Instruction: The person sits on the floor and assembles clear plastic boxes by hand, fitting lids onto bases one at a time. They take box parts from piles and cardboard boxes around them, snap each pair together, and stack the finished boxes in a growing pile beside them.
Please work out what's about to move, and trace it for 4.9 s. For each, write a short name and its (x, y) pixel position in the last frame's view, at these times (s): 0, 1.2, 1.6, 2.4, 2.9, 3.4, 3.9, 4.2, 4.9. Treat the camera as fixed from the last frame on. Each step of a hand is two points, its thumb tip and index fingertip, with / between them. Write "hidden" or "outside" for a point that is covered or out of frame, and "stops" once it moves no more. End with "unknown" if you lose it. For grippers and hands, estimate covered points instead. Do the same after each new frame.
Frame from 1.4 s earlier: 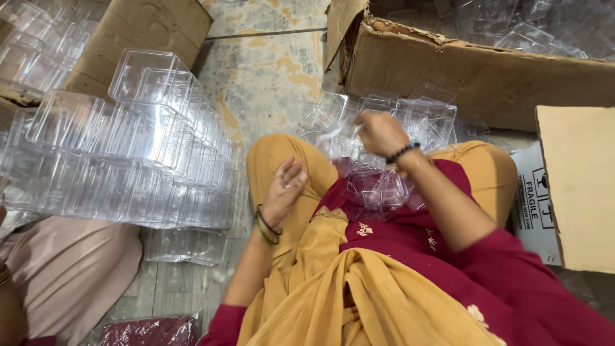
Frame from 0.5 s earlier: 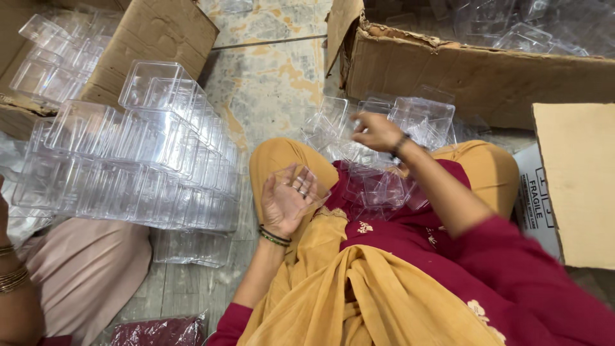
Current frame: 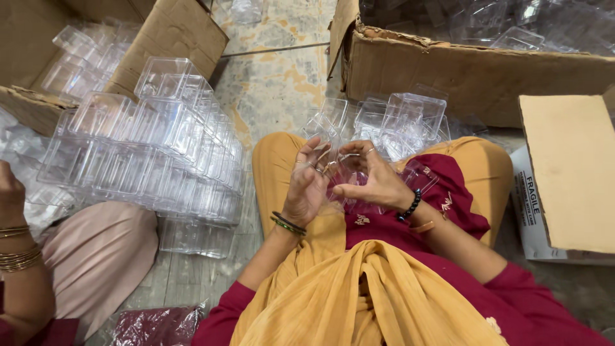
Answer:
clear plastic lid: (317, 173) (307, 179) (311, 171) (283, 199) (164, 271) (180, 240) (180, 241) (180, 241) hidden
clear plastic box base: (346, 173) (336, 177) (330, 166) (286, 201) (167, 271) (180, 243) (180, 244) (180, 244) hidden
clear plastic box base: hidden hidden hidden hidden hidden hidden (334, 120) (332, 125) (417, 185)
left hand: (309, 172)/(316, 139) (281, 149)/(333, 151) (319, 186)/(295, 149) (270, 197)/(285, 194) (158, 262)/(167, 263) (166, 228)/(184, 245) (253, 258)/(250, 263) (284, 202)/(279, 192) (350, 196)/(359, 149)
right hand: (338, 191)/(345, 149) (335, 202)/(321, 162) (342, 150)/(333, 151) (314, 210)/(297, 191) (348, 178)/(342, 150) (355, 152)/(353, 133) (318, 153)/(319, 132) (328, 143)/(333, 138) (456, 186)/(455, 184)

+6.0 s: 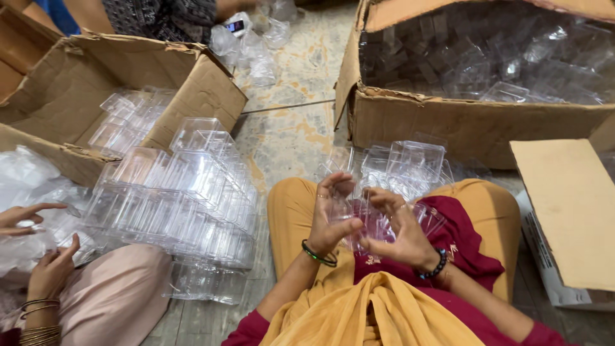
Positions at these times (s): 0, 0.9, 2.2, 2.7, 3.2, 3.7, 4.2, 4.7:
clear plastic lid: (344, 211) (341, 197) (336, 202) (275, 278) (225, 291) (222, 289) (225, 284) (225, 284)
clear plastic box base: (373, 219) (361, 203) (341, 205) (279, 280) (228, 293) (222, 291) (225, 287) (225, 287)
clear plastic lid: hidden hidden hidden hidden hidden (373, 235) (368, 231) (310, 230)
left hand: (358, 224)/(342, 173) (356, 212)/(341, 172) (313, 179)/(334, 185) (259, 289)/(266, 279) (219, 286)/(222, 293) (208, 290)/(222, 295) (317, 264)/(300, 235) (292, 213)/(301, 207)
right hand: (364, 242)/(372, 199) (354, 223)/(359, 185) (354, 221)/(354, 189) (333, 264)/(316, 243) (371, 221)/(365, 198) (397, 193)/(399, 177) (375, 245)/(379, 238) (348, 205)/(347, 180)

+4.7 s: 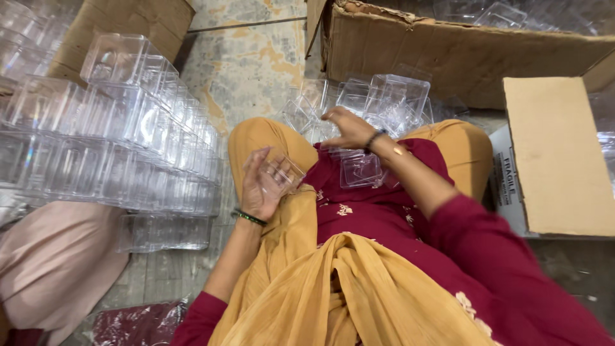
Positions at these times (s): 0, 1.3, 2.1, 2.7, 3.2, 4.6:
clear plastic lid: (280, 176) (309, 161) (314, 171) (304, 172) (308, 155) (177, 234)
clear plastic box base: (338, 144) (343, 169) (336, 174) (323, 171) (327, 166) (181, 235)
left hand: (258, 157)/(269, 149) (312, 174)/(305, 126) (327, 201)/(311, 142) (297, 140)/(319, 136) (322, 152)/(304, 121) (179, 232)/(189, 239)
right hand: (321, 146)/(320, 117) (323, 190)/(331, 141) (333, 207)/(336, 154) (331, 194)/(316, 143) (339, 172)/(329, 134) (335, 180)/(331, 154)

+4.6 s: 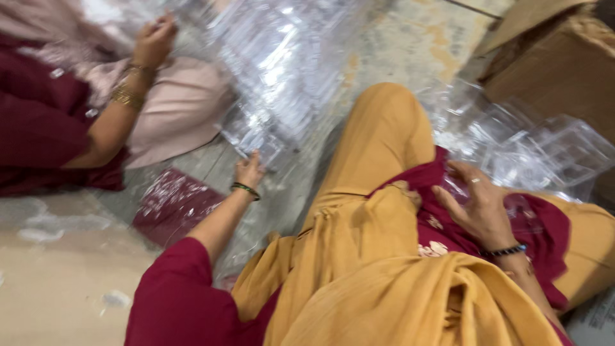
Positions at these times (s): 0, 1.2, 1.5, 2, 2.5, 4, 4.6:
clear plastic box base: (569, 154) (569, 154) (562, 155) (546, 172) (482, 215) (486, 235) (581, 212)
clear plastic lid: hidden (509, 242) (517, 253) (539, 212) (486, 211) (434, 168) (466, 160)
left hand: (258, 144)/(259, 154) (456, 162)/(455, 141) (538, 157)/(525, 110) (483, 166)/(467, 143) (434, 188)/(426, 169) (414, 122)/(443, 124) (452, 161)/(481, 125)
right hand: (435, 190)/(449, 164) (547, 256)/(549, 241) (501, 251)/(555, 252) (514, 197)/(590, 198) (476, 219)/(509, 195) (475, 240)/(497, 231) (452, 198)/(509, 169)

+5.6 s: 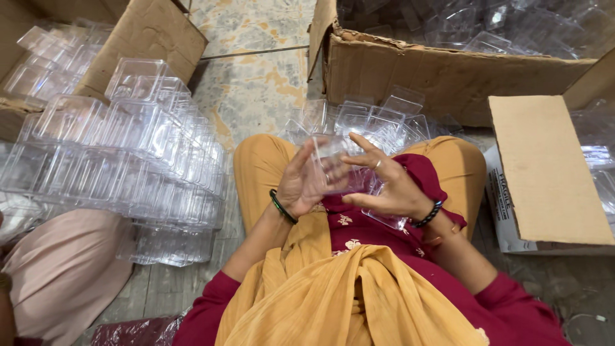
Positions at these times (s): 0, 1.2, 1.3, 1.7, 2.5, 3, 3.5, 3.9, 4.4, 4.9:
clear plastic box base: (338, 166) (339, 176) (339, 175) (325, 171) (252, 235) (128, 245) (125, 240) stops
clear plastic lid: (327, 165) (326, 175) (327, 174) (318, 170) (248, 233) (124, 244) (125, 237) stops
clear plastic lid: (386, 213) (386, 213) (386, 213) (386, 213) (386, 213) (386, 213) (394, 204) (374, 188) (281, 174) (314, 167)
clear plastic box base: hidden hidden hidden hidden hidden hidden (356, 182) (356, 182) (355, 183) (339, 173)
left hand: (307, 143)/(329, 140) (309, 147)/(331, 153) (309, 143)/(340, 155) (298, 142)/(330, 149) (245, 232)/(252, 229) (127, 239)/(138, 243) (157, 278)/(143, 279) (323, 211)/(316, 174) (246, 160)/(270, 147) (288, 157)/(311, 133)
right hand: (350, 204)/(346, 161) (352, 191)/(342, 163) (354, 188)/(343, 161) (343, 195)/(352, 152) (301, 233)/(276, 212) (346, 189)/(338, 160) (410, 182)/(423, 168) (404, 183)/(398, 178) (350, 194)/(348, 189) (332, 169)/(340, 141)

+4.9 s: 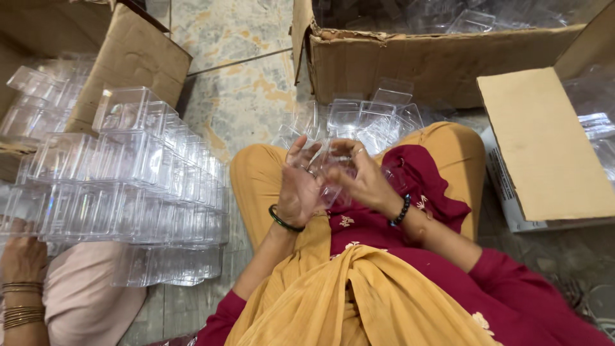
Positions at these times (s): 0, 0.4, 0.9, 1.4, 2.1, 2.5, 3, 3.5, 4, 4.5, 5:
clear plastic lid: (309, 173) (305, 176) (306, 176) (308, 191) (303, 181) (195, 271) (157, 270) (161, 265) stops
clear plastic box base: (336, 175) (330, 178) (323, 188) (323, 192) (310, 181) (200, 271) (157, 273) (161, 268) stops
clear plastic box base: hidden hidden hidden hidden hidden hidden (376, 181) (370, 179) (426, 178) (417, 175) (344, 175)
clear plastic lid: hidden hidden hidden hidden hidden hidden hidden hidden (341, 162) (348, 128) (318, 160)
left hand: (283, 165)/(304, 137) (293, 183)/(296, 138) (319, 183)/(305, 139) (304, 159)/(325, 155) (324, 171)/(304, 158) (190, 264)/(198, 277) (157, 259)/(176, 269) (168, 286)/(189, 294) (339, 179)/(323, 154) (368, 137)/(326, 106) (318, 171)/(307, 132)
right hand: (330, 171)/(334, 141) (328, 196)/(329, 145) (328, 192)/(327, 145) (340, 213)/(326, 162) (334, 187)/(331, 153) (329, 187)/(325, 150) (385, 152)/(389, 128) (364, 195)/(363, 181) (432, 172)/(439, 157) (415, 183)/(439, 155) (338, 193)/(342, 148)

